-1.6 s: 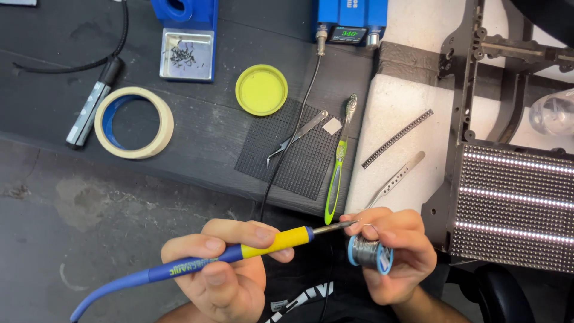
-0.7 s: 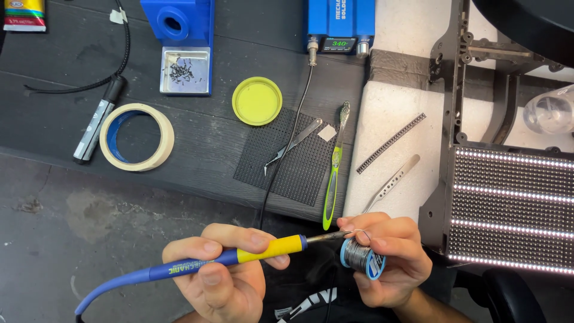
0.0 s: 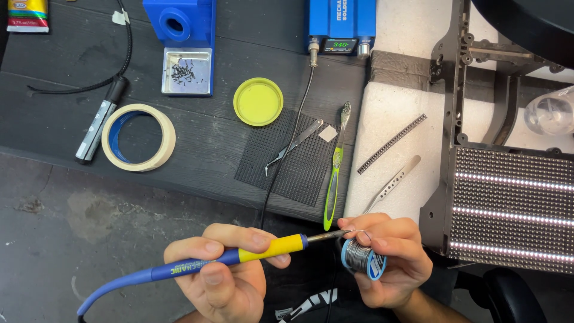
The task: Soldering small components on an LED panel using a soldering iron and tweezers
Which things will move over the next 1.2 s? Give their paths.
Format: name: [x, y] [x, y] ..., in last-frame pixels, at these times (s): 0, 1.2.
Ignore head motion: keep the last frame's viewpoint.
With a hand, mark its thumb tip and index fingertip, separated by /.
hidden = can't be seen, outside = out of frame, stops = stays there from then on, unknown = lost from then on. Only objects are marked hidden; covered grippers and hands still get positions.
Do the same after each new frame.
blue and yellow soldering iron: [239, 256] [226, 264]
blue spool of solder wire: [363, 259] [367, 240]
left hand: [212, 265]/[214, 250] [197, 284]/[200, 262]
right hand: [361, 274]/[374, 245] [359, 248]/[376, 230]

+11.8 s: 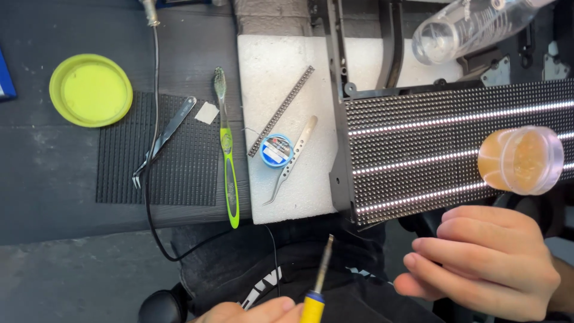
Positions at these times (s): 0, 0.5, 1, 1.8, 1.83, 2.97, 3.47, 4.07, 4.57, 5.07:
blue and yellow soldering iron: hidden [301, 293] [306, 292] [291, 317] [291, 319] hidden hidden outside stops
right hand: [396, 281]/[413, 257] [408, 289]/[414, 267] [409, 310]/[448, 282] [371, 260]/[377, 229] [377, 270]/[387, 234] unknown

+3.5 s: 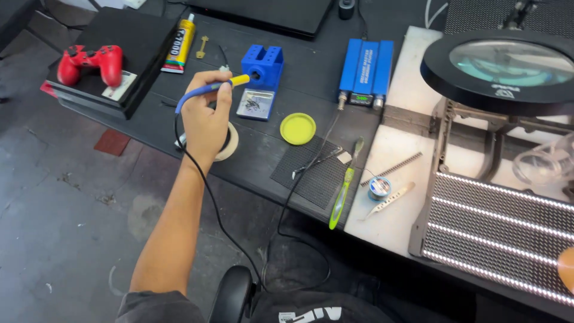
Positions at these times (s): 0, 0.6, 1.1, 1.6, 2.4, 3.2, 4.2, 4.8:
blue and yellow soldering iron: [224, 84] [250, 92] stops
left hand: [225, 85]/[231, 79] [252, 149]/[247, 147] outside outside outside outside outside outside

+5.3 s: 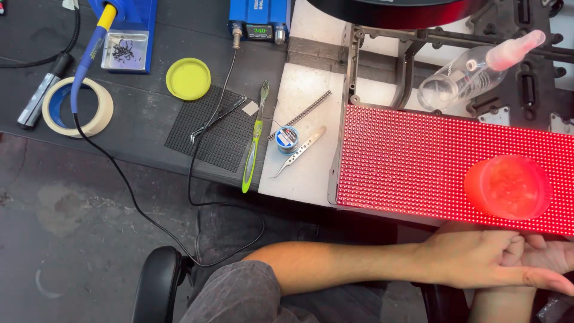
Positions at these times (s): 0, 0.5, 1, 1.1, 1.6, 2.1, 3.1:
left hand: [550, 281]/[498, 265] [547, 275]/[499, 262] [557, 281]/[500, 267] [562, 281]/[500, 267] outside/[521, 262] outside/[543, 250] outside/[543, 250]
right hand: [504, 240]/[502, 196] [513, 228]/[505, 183] [491, 215]/[484, 177] [513, 211]/[504, 170] outside outside outside

